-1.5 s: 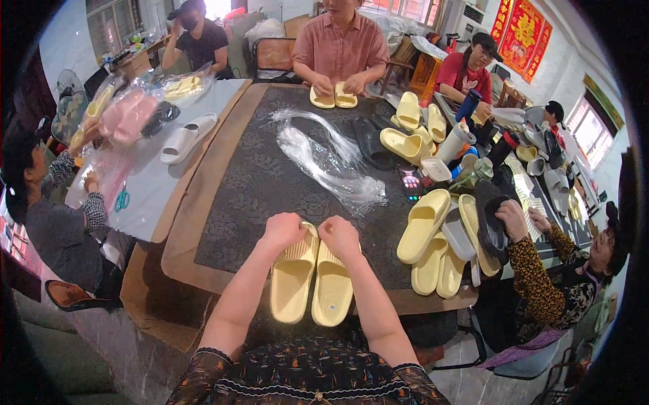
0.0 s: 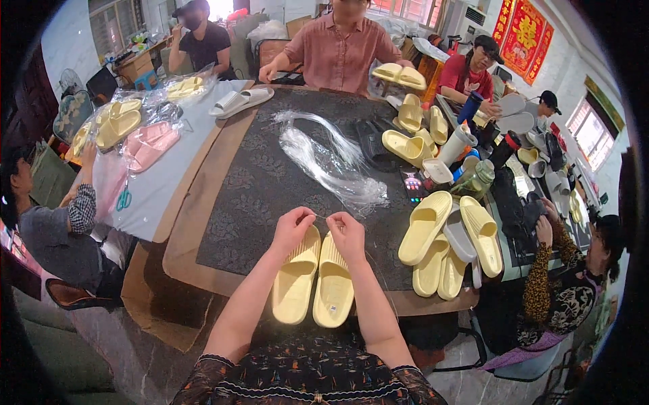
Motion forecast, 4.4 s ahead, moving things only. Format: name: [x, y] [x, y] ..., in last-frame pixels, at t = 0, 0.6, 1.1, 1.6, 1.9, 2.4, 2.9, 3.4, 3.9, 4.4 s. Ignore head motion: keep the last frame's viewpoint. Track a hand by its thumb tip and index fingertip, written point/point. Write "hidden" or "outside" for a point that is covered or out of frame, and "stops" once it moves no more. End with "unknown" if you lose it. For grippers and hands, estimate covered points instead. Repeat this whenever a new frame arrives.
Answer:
left hand: [315, 219]/[315, 217] [316, 219]/[315, 217] outside unknown

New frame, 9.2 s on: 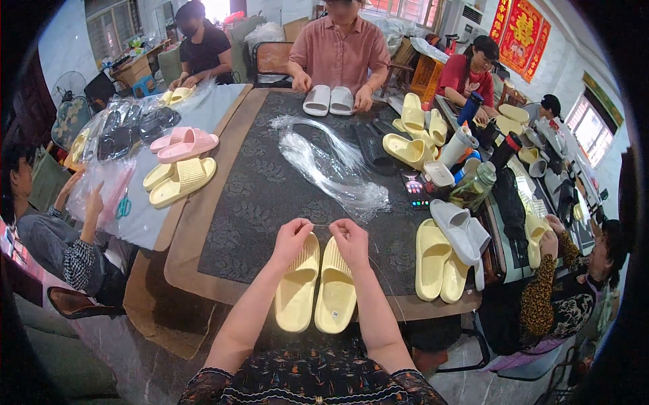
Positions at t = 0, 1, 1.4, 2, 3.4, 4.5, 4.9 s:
yellow slipper (left foot): [297, 283] [297, 283] [297, 283] [297, 283] [292, 278] [295, 279] [315, 287]
yellow slipper (right foot): [337, 286] [337, 286] [337, 286] [338, 286] [333, 263] [336, 263] [355, 262]
yellow slipper (left foot): [162, 173] [162, 173] [162, 173] [162, 173] [162, 173] [239, 212] [242, 236]
yellow slipper (right foot): [184, 181] [184, 181] [184, 181] [184, 181] [203, 200] [275, 242] [283, 246]
left hand: [312, 226]/[312, 226] [314, 229]/[314, 231] [309, 222]/[312, 224] [305, 221]/[308, 223] [212, 201]/[210, 202] [245, 226]/[235, 198] [261, 241]/[247, 219]
right hand: [331, 227]/[333, 226] [325, 232]/[328, 231] [333, 226]/[336, 224] [325, 291]/[339, 285] [304, 269]/[318, 264] [309, 270]/[324, 265] [333, 274]/[341, 269]

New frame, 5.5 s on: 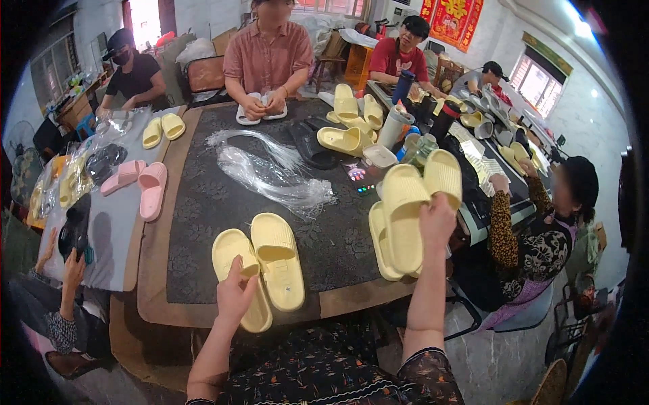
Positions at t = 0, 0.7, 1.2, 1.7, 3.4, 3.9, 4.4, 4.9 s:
yellow slipper (left foot): [406, 217] [421, 206] stops
yellow slipper (right foot): [442, 192] [448, 204] stops
yellow slipper (left foot): [240, 278] [242, 279] [252, 283] [262, 291] stops
yellow slipper (right foot): [278, 260] [278, 260] [298, 279] [305, 283] stops
left hand: [255, 279]/[239, 257] [257, 277]/[242, 254] [270, 288]/[258, 262] [264, 262]/[258, 244] [274, 227]/[275, 227] stops
right hand: [427, 205]/[434, 200] [272, 221]/[276, 215] [271, 235]/[281, 233] [284, 231]/[289, 231] stops

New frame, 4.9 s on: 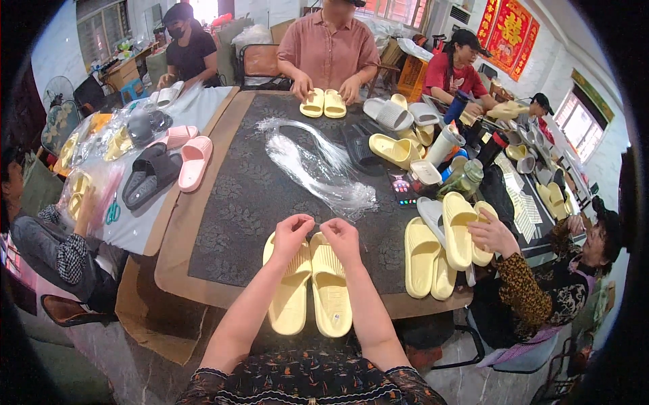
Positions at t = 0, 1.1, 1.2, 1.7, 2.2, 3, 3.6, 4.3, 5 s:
yellow slipper (right foot): [331, 285] [331, 285] [331, 285] [331, 285] [331, 285] [331, 285] [331, 285] [332, 282] [328, 267]
left hand: [312, 223]/[312, 221] [314, 226]/[314, 226] [310, 223]/[310, 222] [312, 224]/[314, 224] [308, 221]/[310, 221] [313, 224]/[314, 223] [307, 221]/[309, 221] [306, 216]/[307, 218] [266, 192]/[261, 190]
right hand: [322, 226]/[324, 226] [321, 227]/[321, 226] [323, 225]/[323, 225] [320, 227]/[319, 227] [322, 225]/[322, 225] [321, 227]/[321, 226] [322, 225]/[322, 225] [322, 285]/[330, 282] [304, 273]/[318, 269]

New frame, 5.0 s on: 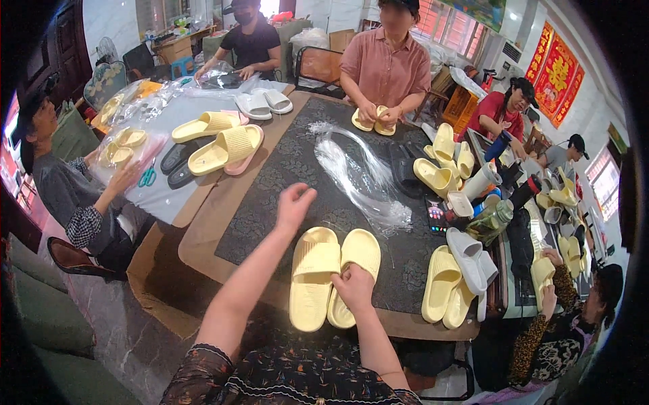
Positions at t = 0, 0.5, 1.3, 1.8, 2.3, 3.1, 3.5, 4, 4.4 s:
yellow slipper (left foot): [314, 278] [315, 279] [352, 282] [473, 271] [480, 265] [480, 265] hidden hidden hidden
yellow slipper (right foot): [354, 276] [355, 278] [396, 271] [506, 270] [501, 274] [501, 274] hidden hidden hidden
yellow slipper (left foot): [206, 126] [206, 126] [206, 126] [206, 126] [314, 221] [313, 228] [309, 276] [308, 284] [305, 293]
yellow slipper (right foot): [224, 150] [228, 149] [295, 261] [353, 302] [348, 300] [345, 283] [355, 287] stops
left hand: [314, 193]/[308, 190] [248, 155]/[240, 151] [294, 273]/[296, 268] [337, 315]/[344, 290] [307, 261]/[314, 225] [321, 235]/[313, 207] [301, 272]/[292, 266] [337, 246]/[334, 237] [345, 247]/[343, 249]
right hand: [332, 277]/[346, 276] [333, 277]/[345, 278] [375, 290]/[381, 289] [493, 265]/[497, 270] [447, 269]/[461, 261] [356, 284]/[364, 262] [367, 287]/[370, 265] [365, 288]/[366, 272] [366, 290]/[368, 273]

